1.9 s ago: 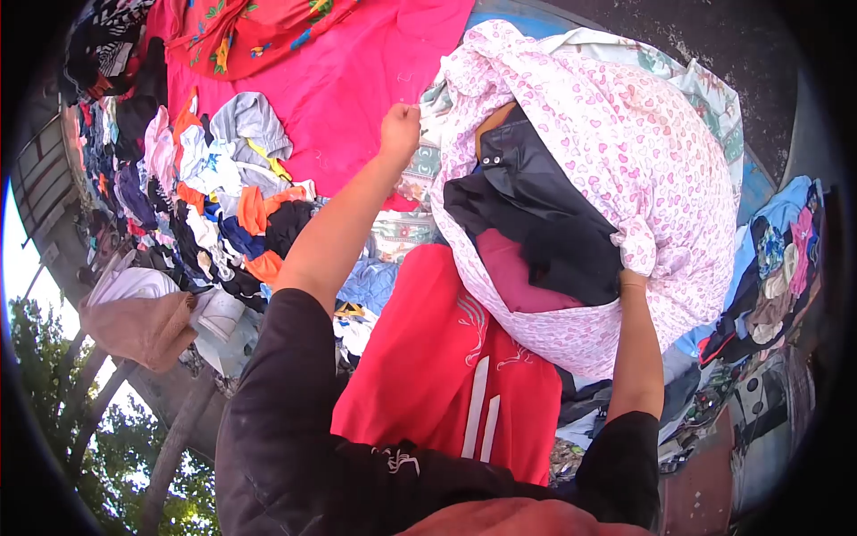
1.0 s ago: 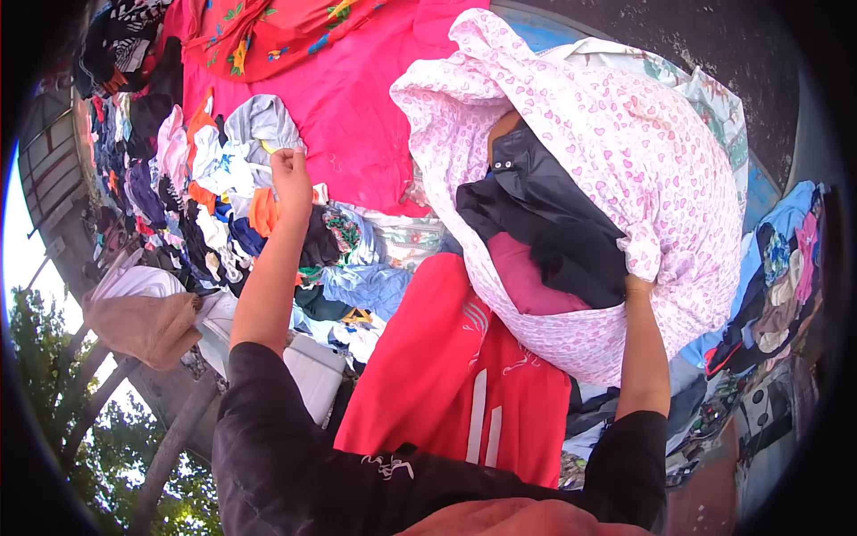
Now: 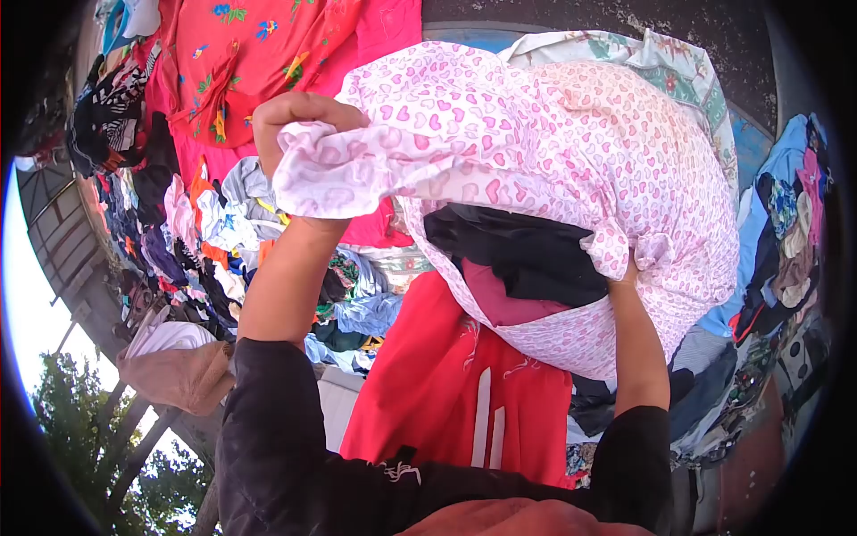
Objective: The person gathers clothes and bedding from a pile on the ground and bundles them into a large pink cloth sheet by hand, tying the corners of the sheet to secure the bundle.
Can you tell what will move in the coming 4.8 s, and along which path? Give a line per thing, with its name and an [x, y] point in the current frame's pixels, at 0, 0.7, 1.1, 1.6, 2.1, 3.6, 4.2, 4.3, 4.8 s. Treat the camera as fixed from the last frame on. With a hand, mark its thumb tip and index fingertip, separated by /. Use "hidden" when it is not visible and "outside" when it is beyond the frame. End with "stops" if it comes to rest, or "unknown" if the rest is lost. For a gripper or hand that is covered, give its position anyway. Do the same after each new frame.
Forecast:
pink heart-print sheet bundle of clothes: [569, 194] [579, 231] [628, 320] [623, 299] [615, 289] [677, 396] [683, 383] [692, 395] [702, 394]
left hand: [335, 110]/[322, 112] [308, 291]/[305, 284] [189, 347]/[176, 345] [551, 465]/[576, 466] [526, 343]/[529, 337] [638, 488]/[639, 483] [655, 418]/[654, 413] [660, 438]/[649, 437] [673, 399]/[655, 391]
right hand: [589, 244]/[595, 234] [588, 249]/[598, 245] [589, 332]/[598, 338] [611, 373]/[591, 369] [610, 403]/[601, 393] [611, 424]/[626, 411] [612, 418]/[624, 405] [627, 432]/[639, 419] [689, 453]/[692, 443]

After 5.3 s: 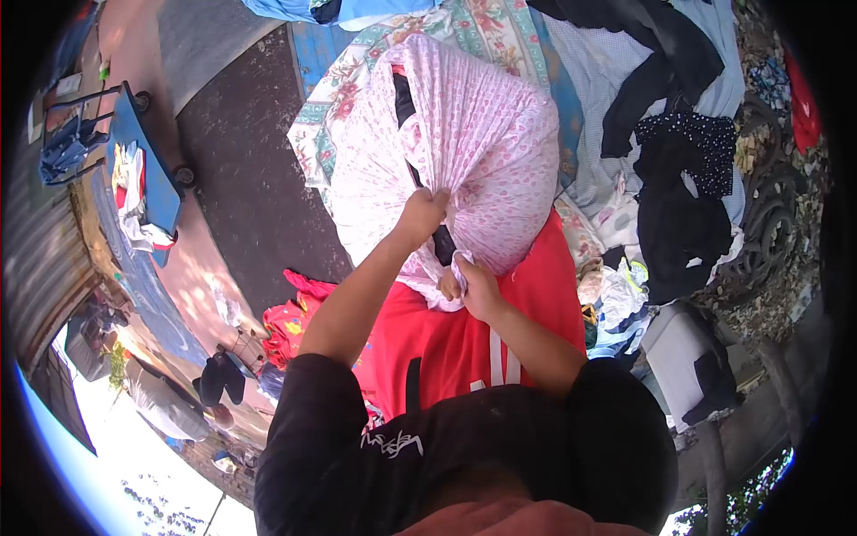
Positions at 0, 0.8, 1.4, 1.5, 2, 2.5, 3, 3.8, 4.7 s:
pink heart-print sheet bundle of clothes: [445, 161] [386, 176] [399, 171] [396, 172] [396, 179] [401, 162] [417, 163] [385, 175] [387, 172]
left hand: [446, 191]/[440, 208] [401, 252]/[394, 242] [392, 256]/[414, 255] [390, 259]/[411, 254] [412, 252]/[422, 260] [384, 207]/[374, 197] [390, 208]/[383, 205] [344, 195]/[354, 192] [352, 177]/[369, 175]
right hand: [457, 261]/[451, 285] [320, 270]/[307, 244] [424, 198]/[416, 204] [405, 200]/[399, 206] [406, 207]/[398, 215] [435, 223]/[448, 232] [485, 228]/[493, 228] [458, 140]/[454, 134] [400, 191]/[399, 184]

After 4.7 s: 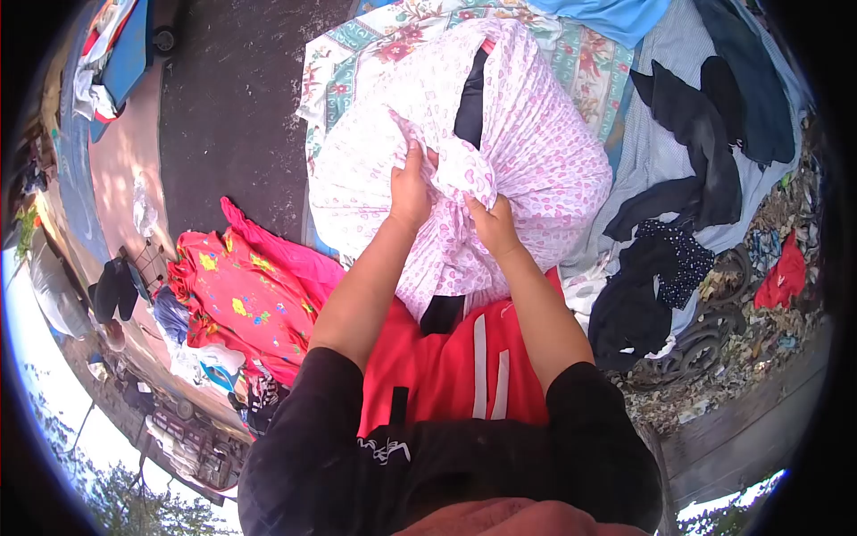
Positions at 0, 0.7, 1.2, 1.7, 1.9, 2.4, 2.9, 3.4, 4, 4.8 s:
pink heart-print sheet bundle of clothes: [462, 163] [516, 425] [504, 213] [485, 165] [483, 164] [489, 161] [499, 163] [418, 163] [396, 159] [399, 155]
left hand: [410, 144]/[431, 152] [408, 469]/[410, 480] [310, 146]/[332, 182] [344, 126]/[338, 123] [364, 128]/[348, 128] [382, 124]/[369, 131] [334, 107]/[346, 122] [444, 296]/[442, 255] [352, 233]/[354, 244] [468, 293]/[492, 241]
right hand: [470, 197]/[466, 185] [492, 486]/[466, 473] [426, 336]/[421, 322] [474, 296]/[472, 285] [543, 290]/[530, 280] [576, 288]/[560, 280] [569, 309]/[564, 294] [423, 318]/[418, 297] [421, 233]/[415, 210] [419, 210]/[425, 184]

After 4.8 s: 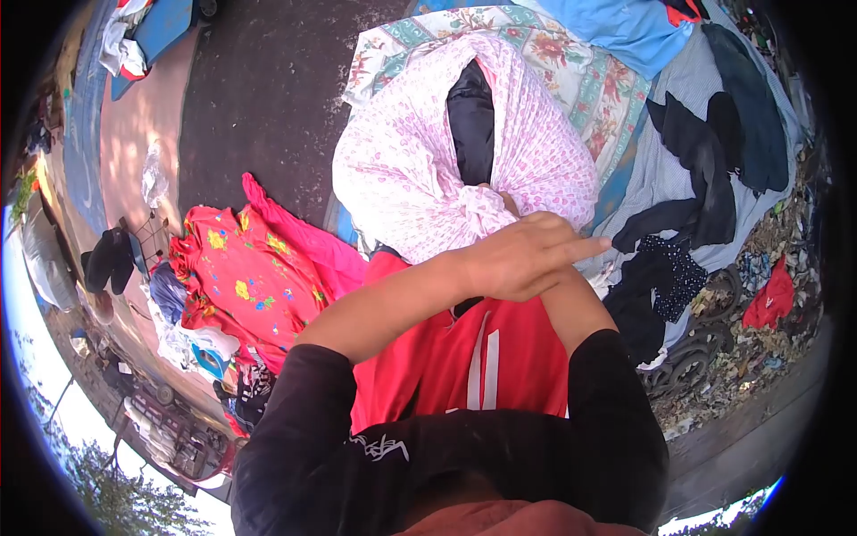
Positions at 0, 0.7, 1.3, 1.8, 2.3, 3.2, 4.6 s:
pink heart-print sheet bundle of clothes: [463, 154] [471, 165] [467, 162] [440, 171] [446, 166] [472, 166] [468, 196]
left hand: [548, 267]/[578, 226] [489, 185]/[476, 191] [483, 216]/[478, 207] [436, 291]/[431, 278] [491, 228]/[474, 212] [483, 243]/[461, 232] [480, 293]/[472, 299]
right hand: [478, 204]/[481, 182] [489, 209]/[495, 191] [495, 209]/[482, 184] [473, 241]/[474, 227] [483, 192]/[491, 200] [508, 252]/[511, 252] [493, 291]/[489, 298]

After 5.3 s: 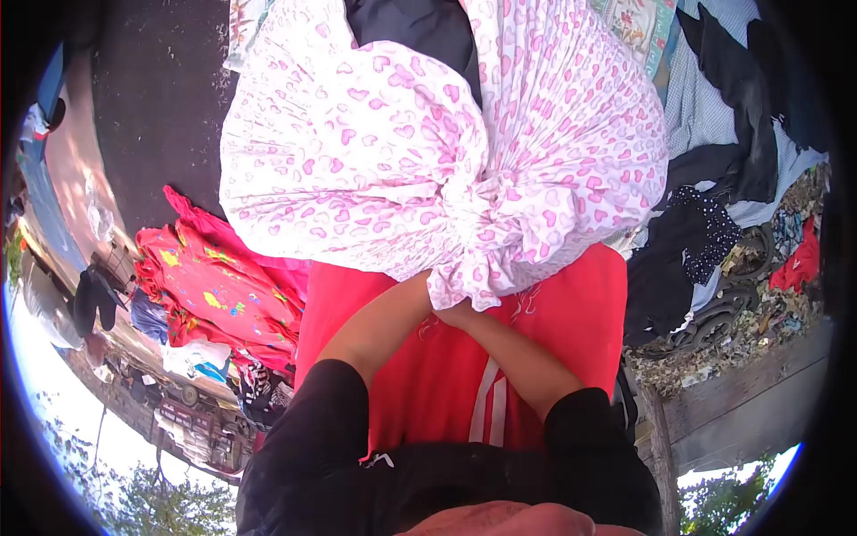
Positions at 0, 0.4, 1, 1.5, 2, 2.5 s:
pink heart-print sheet bundle of clothes: [442, 141] [423, 121] [358, 122] [370, 86] [419, 64] [454, 105]
left hand: [477, 260]/[473, 255] [368, 296]/[384, 287] [424, 24]/outside outside outside [256, 64]/[262, 57]
right hand: [423, 297]/[425, 284] [428, 368]/[436, 353] outside outside outside [572, 284]/[573, 274]

